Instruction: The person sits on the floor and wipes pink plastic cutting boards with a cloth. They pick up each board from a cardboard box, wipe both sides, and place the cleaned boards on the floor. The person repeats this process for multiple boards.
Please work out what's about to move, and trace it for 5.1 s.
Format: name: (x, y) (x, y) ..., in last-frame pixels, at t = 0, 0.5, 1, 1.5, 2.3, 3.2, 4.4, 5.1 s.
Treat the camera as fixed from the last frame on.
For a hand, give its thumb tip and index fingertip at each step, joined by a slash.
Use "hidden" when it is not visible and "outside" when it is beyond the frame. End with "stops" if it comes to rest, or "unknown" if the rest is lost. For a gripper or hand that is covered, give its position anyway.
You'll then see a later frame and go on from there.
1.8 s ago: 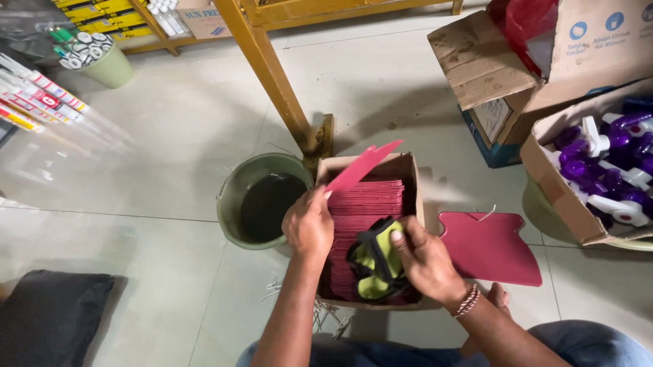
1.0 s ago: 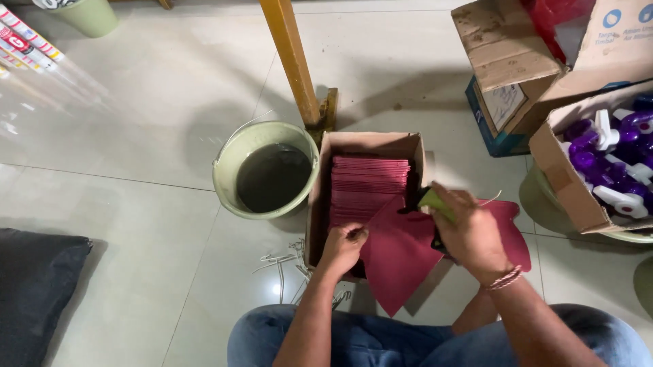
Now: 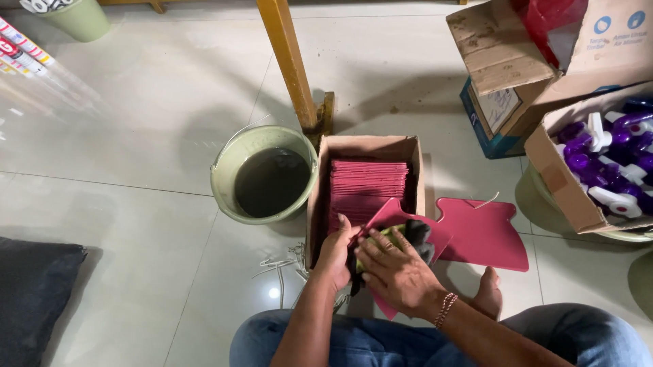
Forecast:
pink plastic cutting board: (402, 253) (401, 256) (402, 253) (401, 268) (401, 254) (401, 253) (419, 224) (486, 216)
green and black cloth: (390, 250) (397, 239) (397, 240) (412, 227) (421, 223) (453, 243) (453, 184) (518, 140)
left hand: (343, 213)/(366, 225) (323, 214)/(379, 219) (320, 206)/(382, 213) (363, 237)/(370, 226) (411, 315)/(402, 280) (412, 315)/(400, 276) (384, 230)/(384, 218) (383, 252)/(386, 231)
right hand: (364, 274)/(355, 249) (374, 251)/(366, 232) (371, 256)/(367, 242) (389, 235)/(389, 214) (399, 234)/(394, 215) (452, 234)/(443, 220) (430, 191)/(433, 158) (497, 174)/(523, 103)

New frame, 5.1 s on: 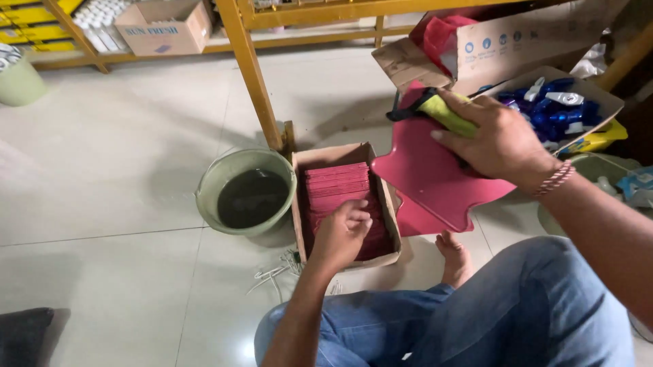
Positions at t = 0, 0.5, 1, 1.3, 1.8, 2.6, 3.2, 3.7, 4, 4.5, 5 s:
pink plastic cutting board: (437, 168) (411, 169) (407, 154) (517, 191) (622, 320) (514, 287) (503, 286) (505, 284) stops
green and black cloth: (443, 112) (410, 133) (401, 113) (522, 137) (640, 260) (555, 323) (558, 309) (540, 298) (527, 305) (555, 287) (524, 275)
left hand: (370, 221)/(368, 207) (367, 233)/(367, 225) (416, 224)/(410, 224) (477, 253)/(471, 254) (505, 278)/(505, 272) (491, 291)/(492, 279) (485, 292)/(486, 280) (486, 290)/(487, 277) (476, 274)/(480, 267) (482, 278)/(481, 264) (482, 280)/(480, 268)
right hand: (436, 136)/(440, 90) (406, 148)/(403, 117) (405, 126)/(405, 97) (513, 157)/(520, 113) (635, 284)/(638, 244) (524, 317)/(518, 294) (516, 287)/(521, 275) (503, 290)/(511, 275) (482, 307)/(485, 283) (516, 275)/(518, 261) (490, 281)/(483, 263)

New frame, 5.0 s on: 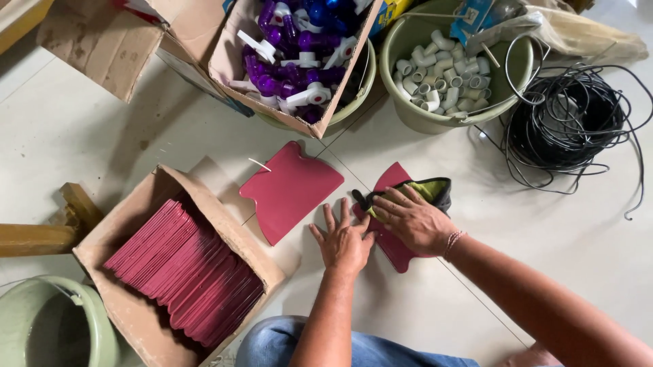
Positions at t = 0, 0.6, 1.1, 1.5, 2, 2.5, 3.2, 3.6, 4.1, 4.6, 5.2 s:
pink plastic cutting board: (398, 217) (398, 207) (401, 212) (401, 212) (403, 211) (407, 256) (402, 267) (406, 266) (403, 253) (406, 202) (407, 209)
green and black cloth: (410, 199) (432, 228) (470, 239) (478, 249) (448, 252) (482, 222) (455, 239) (479, 225) (479, 220) (519, 174) (433, 215)
left hand: (374, 234)/(370, 216) (373, 231)/(369, 210) (373, 230)/(368, 210) (374, 229)/(368, 209) (374, 229)/(368, 209) (378, 238)/(388, 217) (362, 265)/(349, 224) (362, 264)/(350, 224) (389, 272)/(376, 215) (381, 225)/(391, 230) (378, 256)/(380, 233)
right hand: (383, 228)/(370, 209) (392, 252)/(386, 226) (427, 243)/(431, 220) (438, 244)/(446, 223) (404, 259)/(407, 232) (486, 225)/(475, 197) (406, 243)/(411, 221) (439, 223)/(445, 201) (468, 217)/(469, 203) (522, 180)/(518, 160) (403, 233)/(402, 210)

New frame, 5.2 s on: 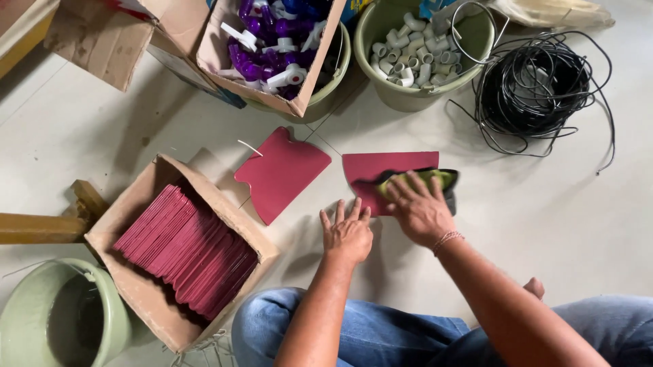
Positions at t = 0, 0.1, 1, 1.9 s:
green and black cloth: (416, 188) (451, 177) (368, 165) (502, 203)
right hand: (388, 206)/(387, 186) (403, 185)/(411, 166) (350, 183)/(344, 171) (437, 194)/(455, 171)

